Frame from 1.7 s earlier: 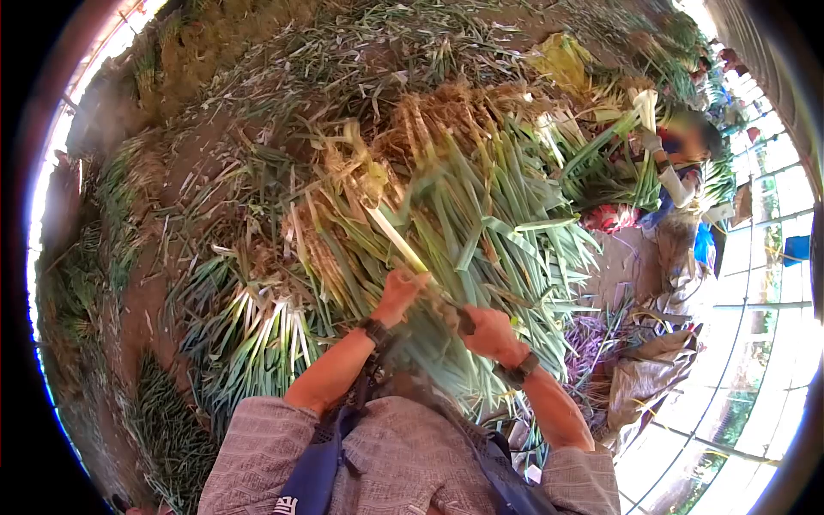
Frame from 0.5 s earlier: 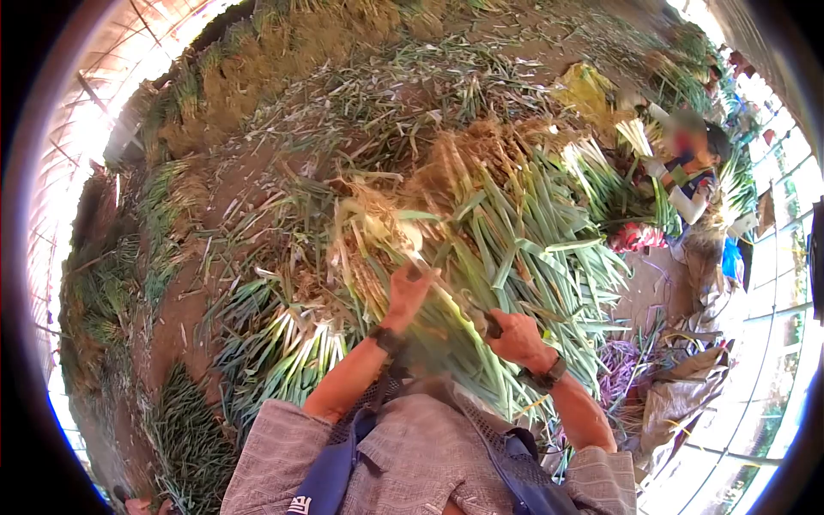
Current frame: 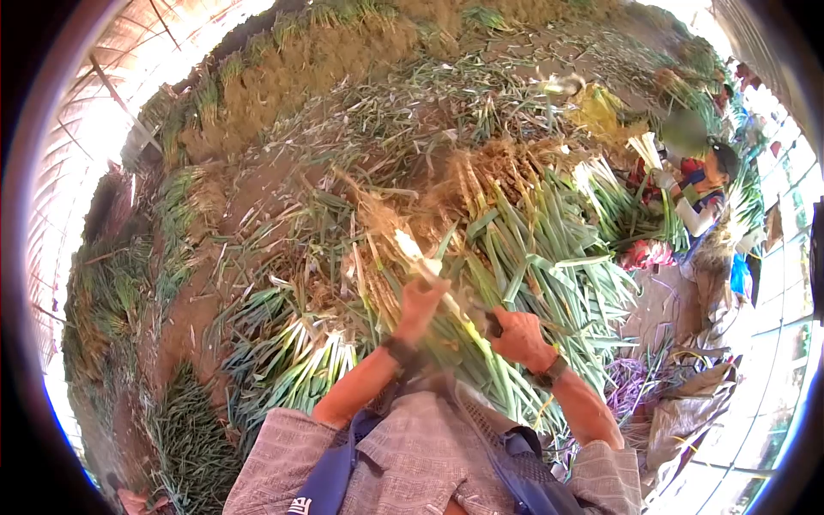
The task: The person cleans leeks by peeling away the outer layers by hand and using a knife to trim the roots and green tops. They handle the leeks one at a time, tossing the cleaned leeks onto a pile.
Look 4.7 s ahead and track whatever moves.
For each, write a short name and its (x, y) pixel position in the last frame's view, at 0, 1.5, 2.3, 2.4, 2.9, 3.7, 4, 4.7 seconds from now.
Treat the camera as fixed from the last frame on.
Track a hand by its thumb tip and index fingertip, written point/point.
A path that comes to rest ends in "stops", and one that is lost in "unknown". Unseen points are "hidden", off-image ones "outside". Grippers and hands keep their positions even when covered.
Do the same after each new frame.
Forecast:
long knife with dark handle: (474, 313) (455, 300) (501, 288) (501, 288) (500, 288) (509, 356) (509, 375) (495, 362)
leek with roots: (445, 299) (439, 311) (212, 302) (202, 318) hidden hidden hidden hidden
leek with roots: hidden hidden (453, 244) (453, 244) (453, 244) (479, 319) (462, 306) (460, 316)
left hand: (445, 279)/(441, 278) (421, 279)/(427, 282) (188, 243)/(196, 254) (181, 257)/(186, 267) (406, 275)/(397, 277) (490, 334)/(493, 342) (473, 309)/(470, 322) (458, 320)/(472, 327)
right hand: (493, 323)/(497, 317) (464, 313)/(468, 306) (507, 314)/(517, 319) (508, 311)/(519, 316) (498, 306)/(504, 312) (515, 379)/(524, 383) (512, 387)/(520, 391) (505, 378)/(515, 381)

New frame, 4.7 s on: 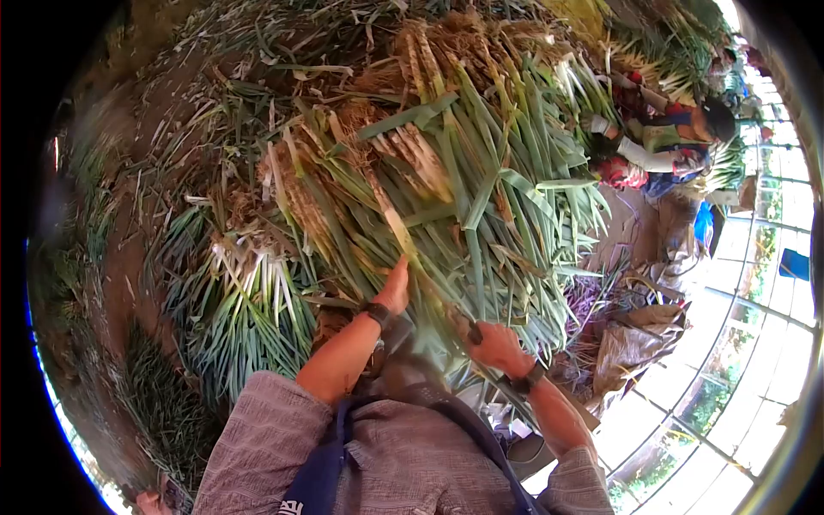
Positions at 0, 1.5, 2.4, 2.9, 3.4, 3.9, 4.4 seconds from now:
long knife with dark handle: (455, 312) (441, 306) (426, 265) (415, 235) (443, 297) (443, 279) (412, 208)
leek with roots: (409, 255) (380, 250) (400, 279) (384, 281) (372, 250) (391, 276) (399, 316)
left hand: (404, 247)/(422, 254) (386, 246)/(389, 254) (373, 232)/(411, 245) (356, 229)/(380, 257) (347, 211)/(376, 226) (402, 263)/(403, 273) (422, 320)/(416, 328)
right hand: (468, 334)/(478, 335) (455, 337)/(466, 334) (431, 276)/(444, 274) (421, 257)/(429, 245) (458, 327)/(468, 318) (456, 298)/(465, 291) (416, 222)/(427, 218)

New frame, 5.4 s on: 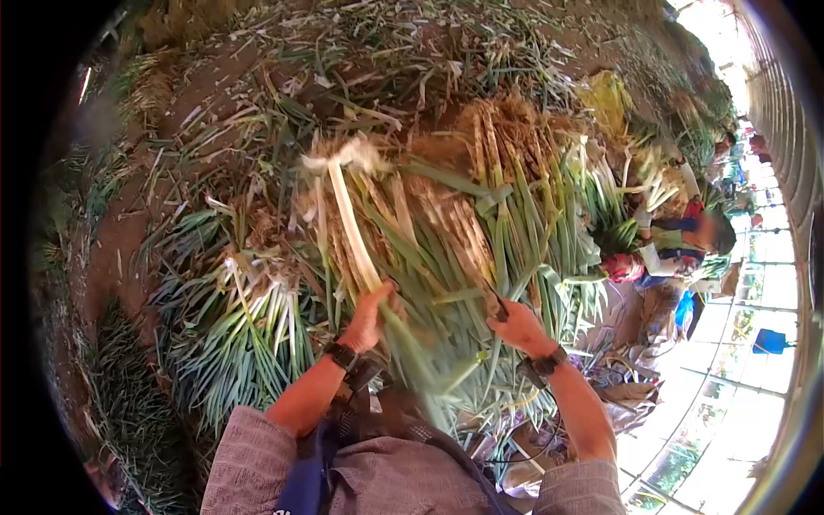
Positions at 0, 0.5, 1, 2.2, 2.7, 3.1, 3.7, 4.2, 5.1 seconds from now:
long knife with dark handle: (484, 286) (561, 145) (520, 145) (490, 337) (490, 313) (507, 333) (564, 238) (534, 182) (535, 275)
leek with roots: (380, 299) (314, 230) (246, 276) (273, 296) stops
thick leek with roots: hidden hidden hidden (497, 192) (497, 192) (497, 192) (497, 192) (501, 199) (488, 297)
leek with roots: hidden hidden hidden hidden hidden hidden (494, 190) (489, 193) (494, 278)
left hand: (387, 278)/(394, 286) (339, 218)/(339, 219) (258, 270)/(248, 264) (326, 297)/(325, 300) (501, 320)/(490, 329) (495, 206)/(466, 190) (517, 204)/(480, 204) (500, 201)/(489, 208) (497, 304)/(496, 306)
right hand: (491, 315)/(494, 300) (517, 186)/(518, 165) (483, 200)/(477, 193) (480, 350)/(483, 362) (480, 351)/(483, 343) (502, 370)/(503, 366) (562, 252)/(566, 242) (530, 196)/(539, 189) (532, 298)/(530, 289)

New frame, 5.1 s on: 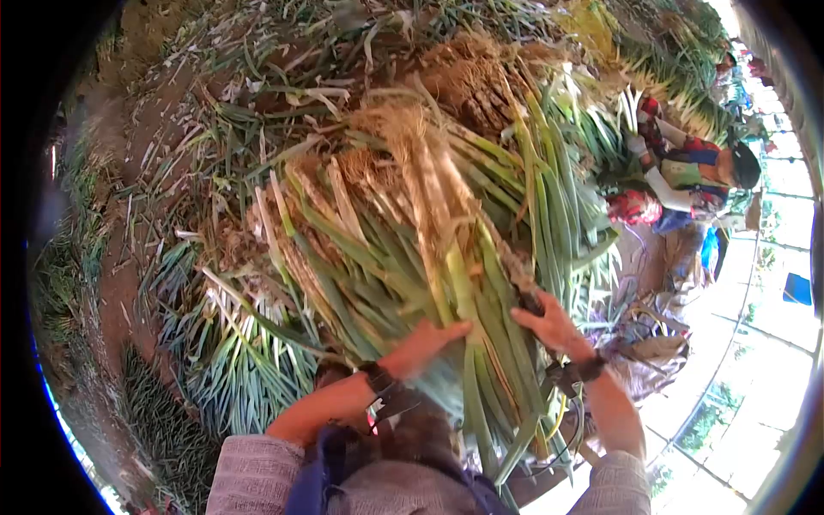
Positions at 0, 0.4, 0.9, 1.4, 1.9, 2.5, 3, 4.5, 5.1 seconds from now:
long knife with dark handle: (515, 270) (485, 392) (486, 395) (524, 377) (500, 395) (476, 371) (483, 368) (510, 389) (503, 386)
thick leek with roots: (463, 296) (470, 306) (470, 306) (462, 294) (417, 312) (411, 290) (424, 297) (457, 341) (444, 437)
leek with roots: (483, 277) (476, 355) stops
leek with roots: (442, 301) (431, 332) (420, 334) stops
left hand: (464, 319)/(468, 317) (432, 325)/(417, 325) (425, 355)/(410, 348) (485, 310)/(466, 307) (424, 305)/(426, 309) (410, 280)/(421, 281) (422, 298)/(431, 302) (438, 287)/(445, 269) (374, 324)/(418, 351)
right hand: (511, 306)/(511, 288) (494, 415)/(504, 401) (489, 414)/(499, 400) (528, 410)/(532, 397) (507, 419)/(514, 408) (491, 387)/(497, 375) (499, 394)/(502, 377) (514, 409)/(525, 397) (513, 408)/(517, 393)

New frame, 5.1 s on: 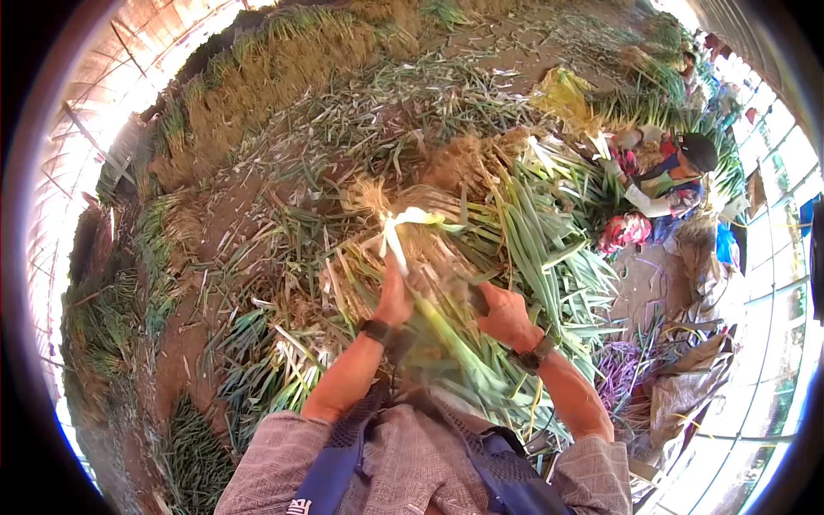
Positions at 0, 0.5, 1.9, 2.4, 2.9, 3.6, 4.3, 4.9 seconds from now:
long knife with dark handle: (461, 286) (448, 296) (494, 347) (477, 307) (507, 339) (520, 364) (504, 345) (508, 353)
thick leek with roots: (425, 309) (411, 322) (212, 299) (281, 382) hidden hidden hidden hidden
leek with roots: (468, 313) (468, 313) (468, 313) (468, 313) (468, 313) (475, 310) (451, 283) (454, 301)
left hand: (389, 246)/(411, 265) (377, 255)/(393, 278) (186, 246)/(203, 255) (346, 348)/(345, 360) (459, 310)/(458, 317) (476, 285)/(470, 291) (447, 254)/(444, 261) (447, 270)/(441, 279)
right hand: (475, 307)/(473, 293) (469, 316)/(468, 301) (508, 369)/(514, 362) (489, 325)/(492, 321) (519, 355)/(522, 347) (533, 380)/(537, 370) (517, 362)/(518, 348) (522, 367)/(522, 356)

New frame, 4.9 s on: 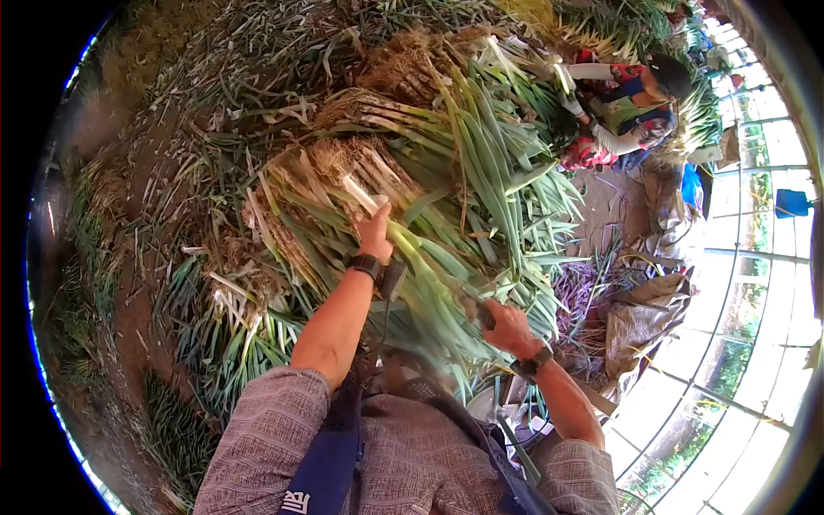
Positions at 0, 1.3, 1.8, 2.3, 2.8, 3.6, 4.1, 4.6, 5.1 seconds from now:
long knife with dark handle: (466, 301) (413, 253) (399, 245) (386, 259) (446, 280) (409, 263) (433, 322) (438, 325) (428, 313)
leek with roots: (397, 234) (398, 248) (391, 254) (376, 281) (228, 261) (220, 332) stops
leek with roots: (356, 268) (356, 268) (356, 268) (356, 268) (356, 268) (356, 268) (375, 276) (371, 266) (368, 260)
left hand: (387, 198)/(380, 206) (378, 220)/(377, 207) (364, 224)/(363, 212) (326, 227)/(355, 238) (163, 231)/(191, 227) (266, 297)/(275, 301) (387, 280)/(386, 275) (377, 257)/(388, 261) (368, 253)/(378, 258)
right hand: (483, 319)/(483, 304) (430, 262)/(435, 249) (416, 257)/(420, 244) (412, 274)/(409, 256) (456, 301)/(460, 289) (423, 281)/(431, 274) (443, 344)/(453, 335) (450, 349)/(456, 336) (443, 329)/(449, 319)

